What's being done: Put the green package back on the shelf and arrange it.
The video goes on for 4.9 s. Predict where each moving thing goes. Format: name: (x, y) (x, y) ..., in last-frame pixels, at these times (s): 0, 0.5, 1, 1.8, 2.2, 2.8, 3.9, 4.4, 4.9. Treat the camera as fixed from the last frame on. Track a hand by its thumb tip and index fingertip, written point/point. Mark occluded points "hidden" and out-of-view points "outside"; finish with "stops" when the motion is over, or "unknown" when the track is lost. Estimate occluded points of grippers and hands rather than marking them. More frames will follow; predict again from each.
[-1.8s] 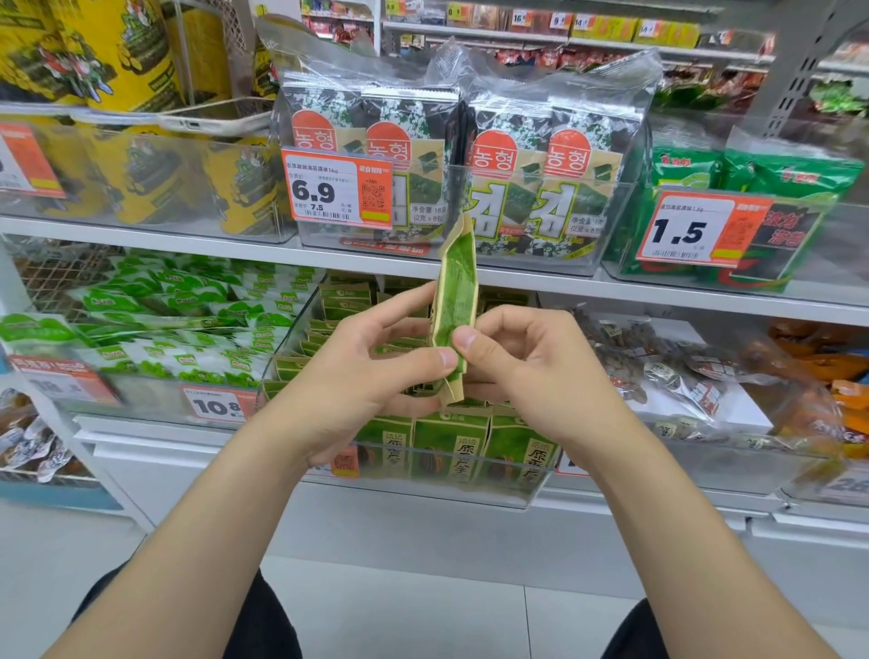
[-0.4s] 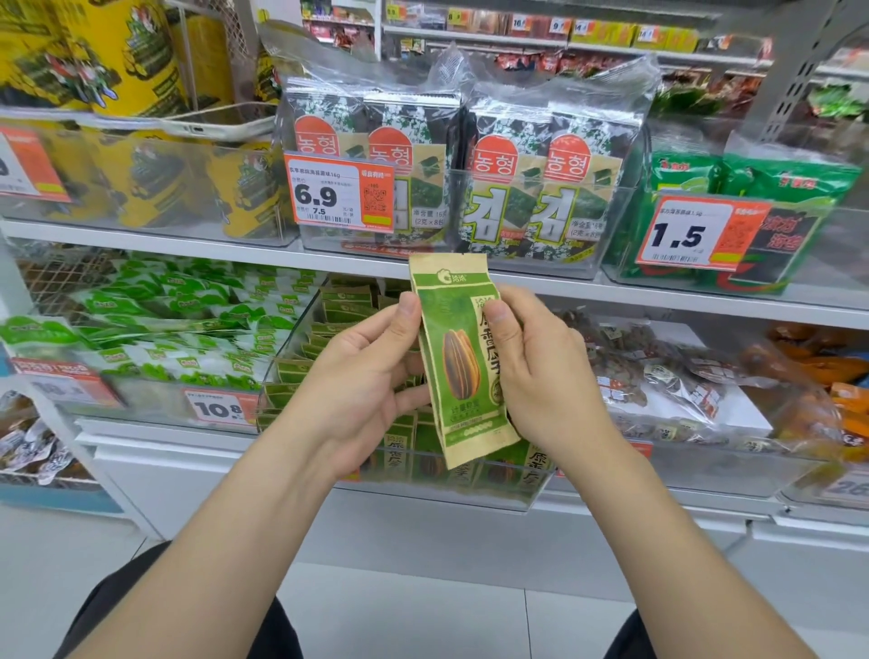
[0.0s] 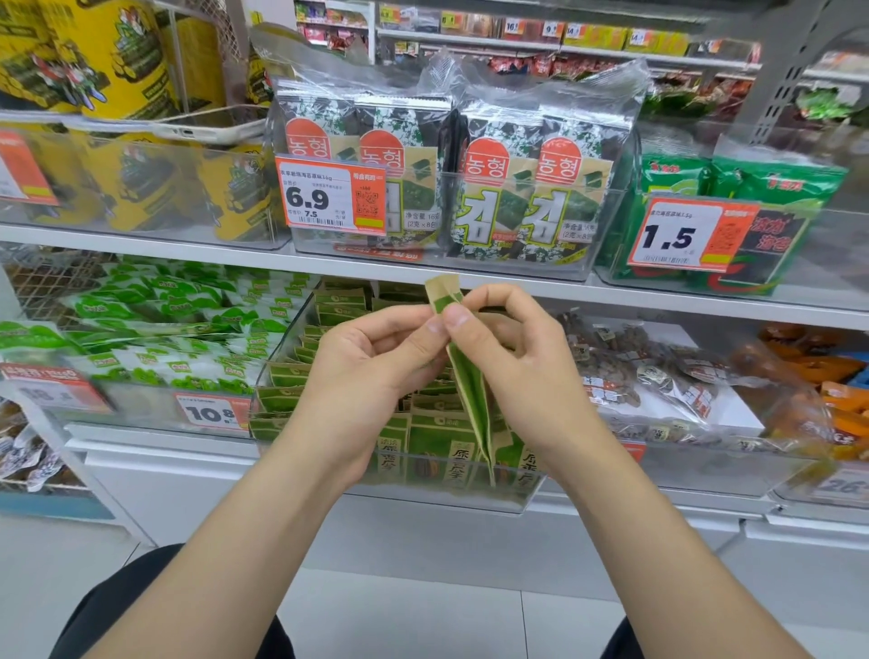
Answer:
green sunflower seed packet: (467, 374) (446, 336) (430, 305) (442, 318) (504, 294) (487, 298) (448, 356) (431, 368) hidden
left hand: (441, 329)/(451, 319) (398, 304)/(405, 310) (431, 323)/(418, 304) (414, 328)/(445, 311) (397, 336)/(410, 329) (439, 407)/(435, 367) (436, 411)/(422, 339) (435, 408)/(431, 341) (429, 374)/(429, 336)
right hand: (454, 318)/(462, 319) (421, 383)/(454, 337) (444, 332)/(450, 353) (466, 368)/(470, 317) (506, 313)/(508, 291) (497, 310)/(521, 284) (467, 348)/(456, 324) (440, 367)/(426, 357) (446, 383)/(449, 380)

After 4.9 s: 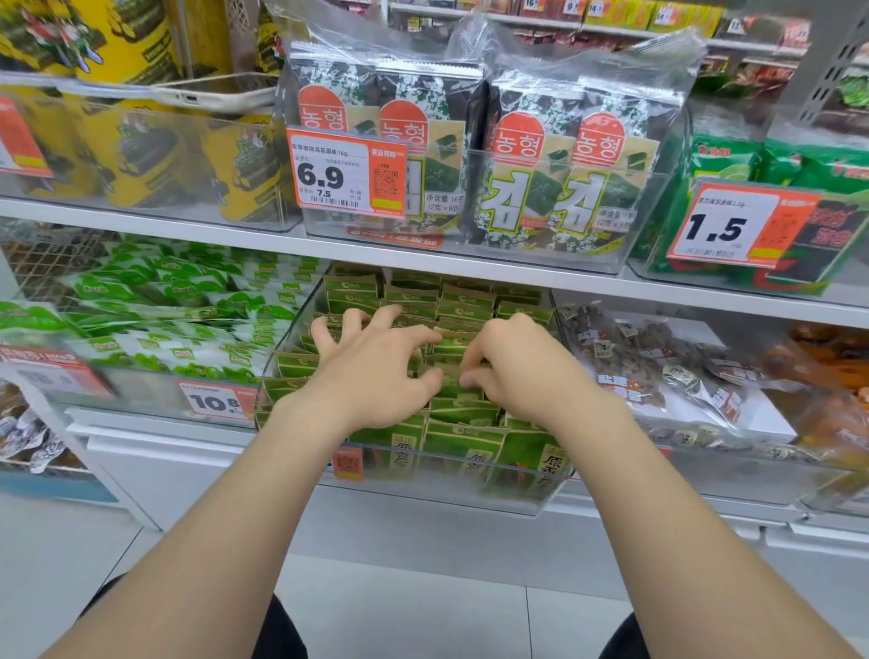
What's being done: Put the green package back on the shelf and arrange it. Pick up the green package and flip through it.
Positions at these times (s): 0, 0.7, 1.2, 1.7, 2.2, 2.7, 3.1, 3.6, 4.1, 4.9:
green sunflower seed packet: hidden hidden (460, 352) (494, 324) (523, 365) (472, 376) (460, 372) (458, 253) (500, 270) (465, 340)
left hand: (446, 369)/(445, 328) (437, 351)/(450, 337) (441, 363)/(453, 377) (437, 364)/(448, 370) (457, 314)/(486, 276) (483, 306)/(449, 334) (455, 297)/(460, 314) (454, 266)/(451, 270) (512, 336)/(482, 285) (437, 319)/(449, 314)
right hand: (462, 378)/(465, 375) (488, 372)/(474, 371) (471, 351)/(464, 344) (531, 299)/(528, 296) (585, 271)/(581, 284) (493, 301)/(473, 303) (480, 303)/(474, 318) (472, 319)/(499, 320) (511, 306)/(504, 334) (488, 343)/(486, 388)

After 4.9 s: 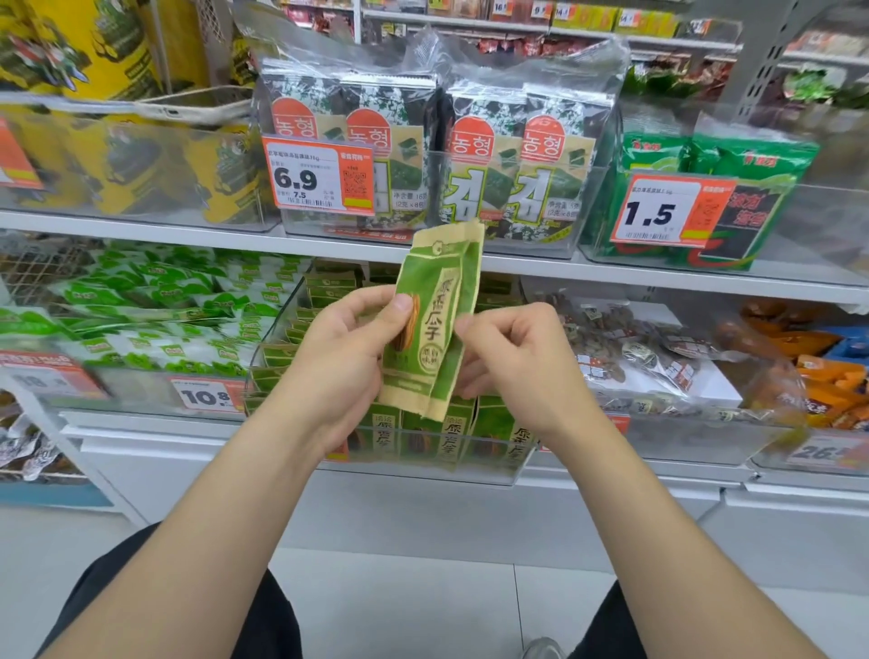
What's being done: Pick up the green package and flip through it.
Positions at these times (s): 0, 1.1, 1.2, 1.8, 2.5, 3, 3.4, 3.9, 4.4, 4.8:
green sunflower seed packet: (432, 321) (446, 359) (434, 351) (428, 288) (414, 302) (433, 323) (430, 344) (482, 303) (463, 299) (432, 339)
left hand: (406, 303)/(418, 300) (417, 297)/(426, 310) (395, 284)/(405, 303) (449, 350)/(419, 314) (422, 318)/(375, 288) (406, 321)/(404, 290) (437, 311)/(456, 301) (400, 299)/(429, 313) (415, 343)/(416, 343) (419, 346)/(418, 355)
right hand: (450, 321)/(452, 362) (443, 301)/(446, 317) (422, 340)/(447, 322) (449, 321)/(447, 346) (441, 355)/(450, 365) (469, 314)/(455, 316) (453, 306)/(459, 294) (503, 277)/(517, 270) (488, 283)/(503, 273) (453, 321)/(431, 316)

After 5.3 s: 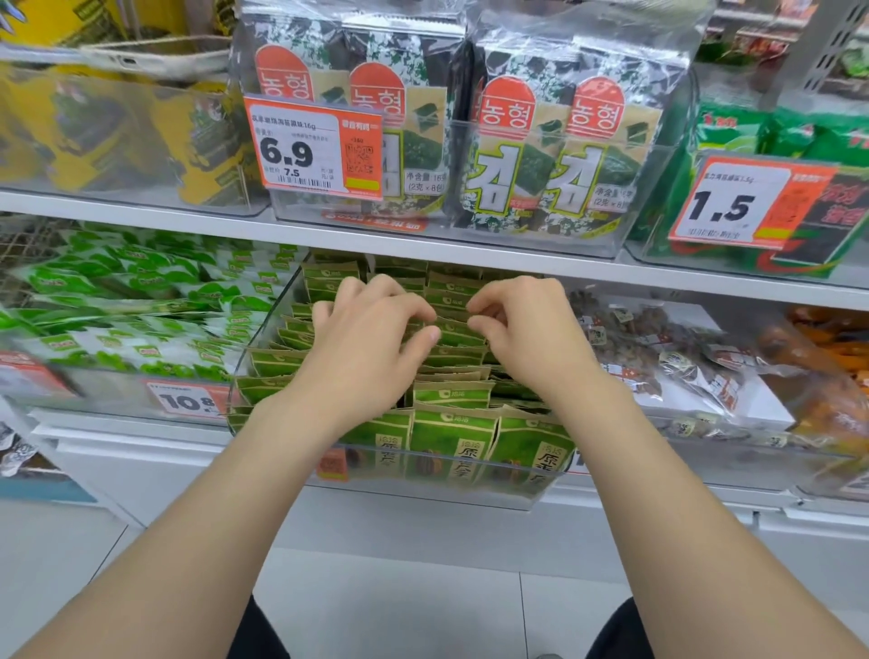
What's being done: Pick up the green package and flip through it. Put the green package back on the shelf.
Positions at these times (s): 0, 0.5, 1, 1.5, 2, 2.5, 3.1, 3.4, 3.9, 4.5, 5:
green sunflower seed packet: hidden (454, 335) (523, 296) (458, 332) (438, 321) (479, 266) (484, 286) (453, 289) (433, 320) (486, 359) (501, 379)
left hand: (440, 322)/(441, 317) (410, 350)/(435, 349) (388, 313)/(415, 298) (450, 272)/(462, 232) (423, 257)/(439, 262) (496, 320)/(462, 275) (457, 329)/(464, 269) (466, 353)/(424, 252) (390, 275)/(418, 287) (443, 286)/(476, 311) (474, 327)/(482, 329)
right hand: (473, 316)/(469, 310) (474, 311)/(464, 312) (577, 248)/(583, 267) (498, 270)/(478, 265) (441, 322)/(456, 299) (485, 283)/(490, 320) (479, 366)/(489, 336) (479, 365)/(474, 336) (463, 373)/(465, 372) (506, 326)/(498, 366) (479, 287)/(495, 309)

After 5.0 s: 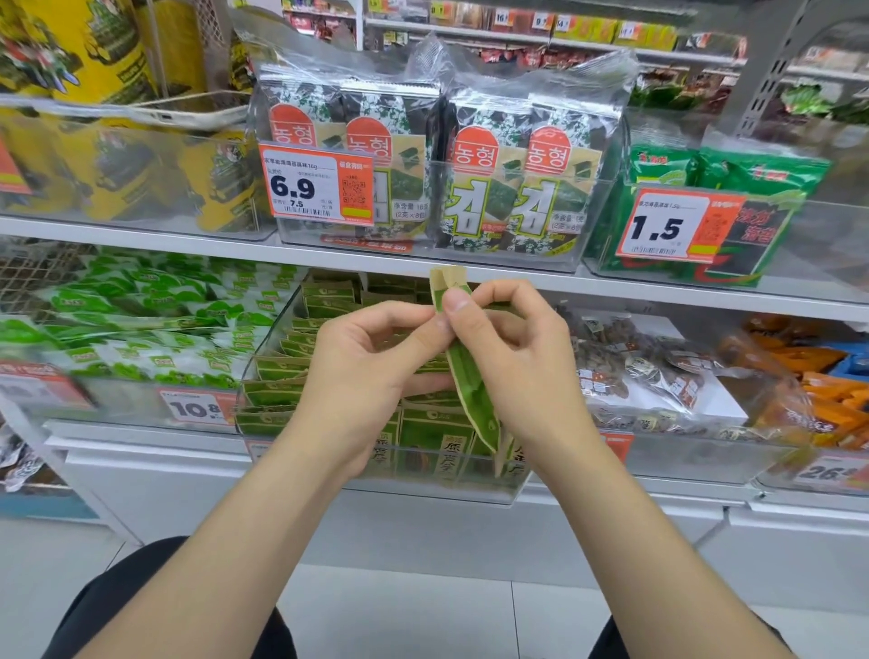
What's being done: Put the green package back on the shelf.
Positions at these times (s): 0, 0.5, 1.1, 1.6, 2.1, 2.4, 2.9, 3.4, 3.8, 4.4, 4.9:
green sunflower seed packet: (471, 370) (449, 361) (440, 293) (450, 298) (482, 337) (475, 312) (487, 313) (484, 305) (449, 342) hidden hidden
left hand: (448, 327)/(455, 328) (425, 314)/(424, 322) (453, 355)/(422, 293) (432, 362)/(436, 284) (443, 357)/(475, 317) (426, 322)/(432, 295) (420, 354)/(421, 356) (422, 362)/(427, 372) (444, 373)/(424, 373) (440, 388)/(416, 390) (418, 385)/(413, 383)
right hand: (451, 294)/(467, 313) (431, 328)/(450, 323) (468, 312)/(471, 333) (482, 300)/(458, 329) (499, 279)/(512, 296) (503, 300)/(507, 284) (497, 302)/(497, 286) (494, 296)/(494, 276) (464, 321)/(445, 310) (424, 371)/(419, 327) (430, 380)/(429, 363)

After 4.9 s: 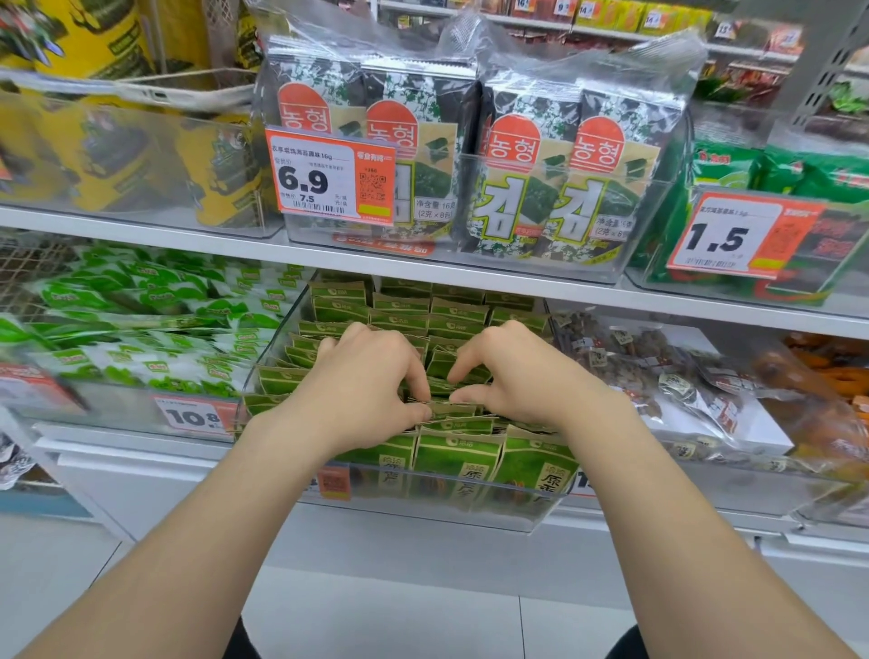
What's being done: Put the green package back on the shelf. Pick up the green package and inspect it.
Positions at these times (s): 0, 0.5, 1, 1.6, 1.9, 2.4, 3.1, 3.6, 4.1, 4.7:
left hand: (436, 403)/(430, 400) (436, 404)/(426, 406) (438, 385)/(425, 395) (433, 407)/(432, 416) (438, 391)/(430, 400) (431, 406)/(430, 419) (434, 385)/(431, 393) (443, 377)/(432, 388) (446, 380)/(427, 393) (450, 384)/(437, 336)
right hand: (448, 395)/(447, 375) (461, 396)/(444, 377) (450, 389)/(452, 366) (459, 407)/(452, 382) (452, 377)/(456, 378) (467, 401)/(455, 394) (476, 370)/(473, 377) (455, 386)/(445, 332) (457, 366)/(452, 350) (455, 360)/(458, 359)

